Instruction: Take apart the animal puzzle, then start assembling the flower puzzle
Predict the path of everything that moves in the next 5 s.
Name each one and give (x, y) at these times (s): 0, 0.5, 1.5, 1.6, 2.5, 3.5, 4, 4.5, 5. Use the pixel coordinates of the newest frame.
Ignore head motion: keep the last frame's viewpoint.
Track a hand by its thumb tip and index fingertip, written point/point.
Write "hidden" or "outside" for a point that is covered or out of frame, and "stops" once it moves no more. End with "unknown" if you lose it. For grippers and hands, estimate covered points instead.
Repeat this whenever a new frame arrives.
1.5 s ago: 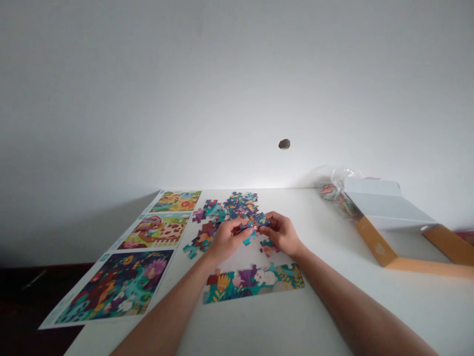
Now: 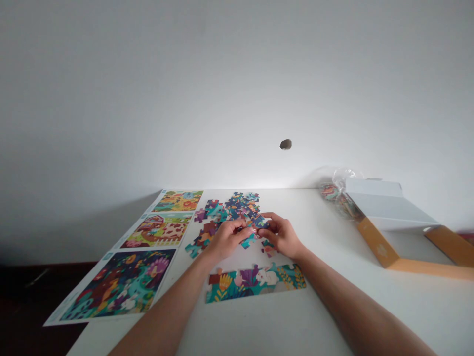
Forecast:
orange and teal puzzle piece: (258, 224) (259, 224) (261, 222) (261, 222) (257, 226) (260, 218) (267, 214) stops
left hand: (252, 228)/(246, 239) (254, 228)/(245, 239) (250, 228)/(251, 225) (250, 229)/(251, 227) (243, 223)/(245, 221) (231, 228)/(243, 217) (235, 225)/(234, 221) (245, 225)/(246, 209) (250, 232)/(253, 212)
right hand: (259, 233)/(258, 218) (259, 233)/(259, 218) (263, 226)/(265, 214) (263, 226)/(265, 213) (267, 228)/(258, 216) (260, 236)/(251, 231) (264, 231)/(256, 227) (258, 232)/(260, 206) (259, 232)/(257, 213)

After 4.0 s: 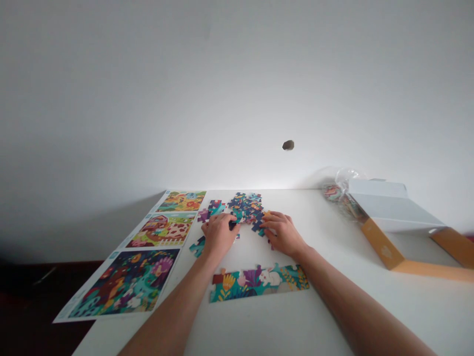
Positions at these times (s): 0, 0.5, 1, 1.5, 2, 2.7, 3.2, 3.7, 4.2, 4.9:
light blue patterned puzzle piece: hidden hidden hidden hidden hidden hidden (224, 247) (231, 246) (246, 247) (248, 244)
left hand: (237, 225)/(236, 221) (248, 226)/(249, 209) (253, 232)/(256, 212) (253, 233)/(255, 212) (242, 223)/(240, 213) (233, 220)/(236, 216) (218, 227)/(227, 221) (220, 220)/(225, 217) (217, 213)/(220, 213) (229, 221)/(232, 217)
right hand: (267, 231)/(259, 227) (261, 232)/(263, 206) (262, 232)/(260, 214) (263, 233)/(259, 216) (266, 228)/(264, 225) (270, 228)/(263, 218) (263, 236)/(255, 230) (262, 242)/(253, 231) (256, 256)/(248, 245) (258, 245)/(253, 229)

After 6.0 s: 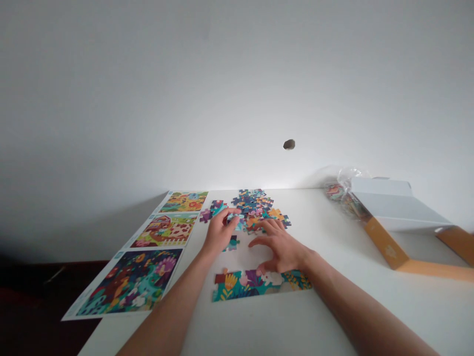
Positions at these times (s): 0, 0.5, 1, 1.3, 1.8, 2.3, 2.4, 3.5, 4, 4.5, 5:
assembled puzzle strip: (261, 283) (269, 278) stops
light blue patterned puzzle piece: (236, 222) (240, 224) (241, 224) (256, 233) (255, 235) (255, 234) (256, 236) hidden hidden hidden hidden
left hand: (240, 217)/(239, 211) (241, 218)/(240, 212) (240, 218)/(236, 218) (258, 236)/(254, 235) (226, 223)/(226, 212) (246, 225)/(249, 218) (252, 233)/(254, 224) (223, 222)/(228, 216) (213, 243)/(218, 239) (209, 267)/(213, 264) (216, 290)/(220, 272)
right hand: (258, 274)/(251, 247) (262, 273)/(251, 242) (264, 276)/(251, 246) (259, 240)/(268, 243) (262, 237)/(268, 238) (260, 237)/(266, 238) (260, 239)/(264, 236) (262, 232)/(262, 214) (340, 298)/(331, 270) (331, 280)/(319, 252) (329, 274)/(316, 250)

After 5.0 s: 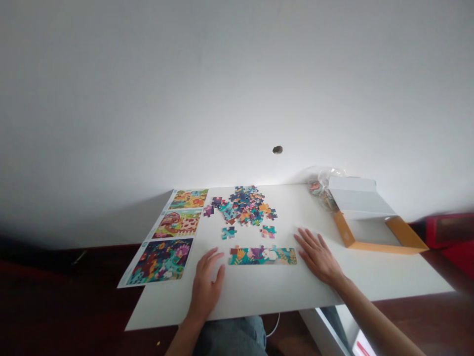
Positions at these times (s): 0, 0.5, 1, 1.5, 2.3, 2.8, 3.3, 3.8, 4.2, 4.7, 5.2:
assembled puzzle strip: (262, 256) (262, 256) (262, 256) (262, 256) (262, 256) (262, 256) (262, 256) (262, 247) (252, 249) stops
left hand: (222, 265)/(224, 254) (231, 212)/(231, 203) (244, 215)/(244, 207) (235, 207)/(238, 204) (231, 211)/(233, 199) (232, 208)/(232, 198) (232, 207)/(234, 200) (232, 207)/(233, 202) (232, 206)/(231, 203) (232, 206)/(232, 202) (238, 212)/(238, 202)
right hand: (301, 252)/(295, 235) (280, 213)/(278, 205) (260, 210)/(255, 204) (254, 217)/(250, 213) (258, 212)/(256, 208) (260, 210)/(257, 205) (237, 236)/(238, 231) (227, 270)/(226, 257) (242, 240)/(238, 224) (257, 213)/(255, 203) (257, 209)/(255, 200)

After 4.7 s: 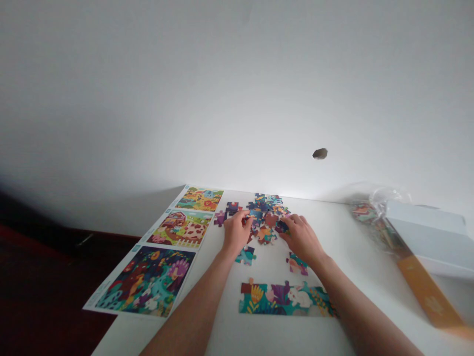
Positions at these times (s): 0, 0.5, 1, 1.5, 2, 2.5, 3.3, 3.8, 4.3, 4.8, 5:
assembled puzzle strip: (287, 300) (287, 300) (287, 300) (287, 300) (287, 300) (287, 300) (287, 300) (287, 300) (287, 300) (287, 300) (287, 309)
teal and purple puzzle piece: (247, 255) (247, 255) (247, 255) (247, 255) (247, 255) (247, 255) (247, 255) (247, 255) (248, 256) (238, 271) (234, 280)
left hand: (251, 218)/(252, 212) (257, 227)/(259, 214) (256, 225)/(256, 211) (260, 223)/(267, 219) (260, 220)/(263, 218) (252, 214)/(257, 216) (248, 212)/(249, 213) stops
right hand: (283, 233)/(280, 219) (282, 228)/(280, 215) (274, 196)/(280, 197) (273, 233)/(273, 237) (274, 231)/(271, 234) (258, 248)/(258, 249) (269, 236)/(267, 235) (274, 246)/(271, 247) (252, 260)/(247, 243) (248, 272)/(234, 262) (246, 281)/(229, 272)

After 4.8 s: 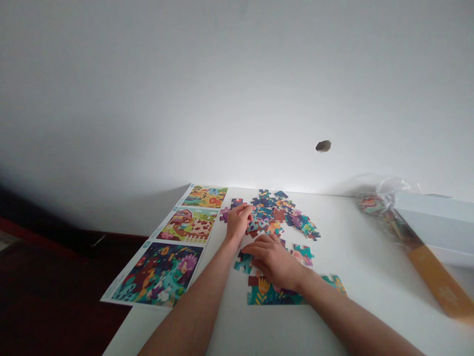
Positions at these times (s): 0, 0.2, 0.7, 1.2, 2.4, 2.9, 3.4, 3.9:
assembled puzzle strip: (292, 295) (294, 298) (292, 294) (288, 285) stops
teal and purple puzzle piece: (244, 263) (241, 271) (246, 259) (246, 259) (236, 268) (236, 274) stops
left hand: (253, 207)/(256, 209) (253, 206)/(256, 209) (254, 207)/(256, 209) (242, 212)/(246, 214) (236, 266)/(243, 260) (239, 283)/(245, 265) stops
right hand: (254, 264)/(241, 255) (253, 273)/(236, 264) (242, 289)/(245, 253) (292, 242)/(283, 233) (263, 283)/(265, 247) (262, 283)/(265, 248) (263, 282)/(266, 248) (264, 272)/(268, 240)

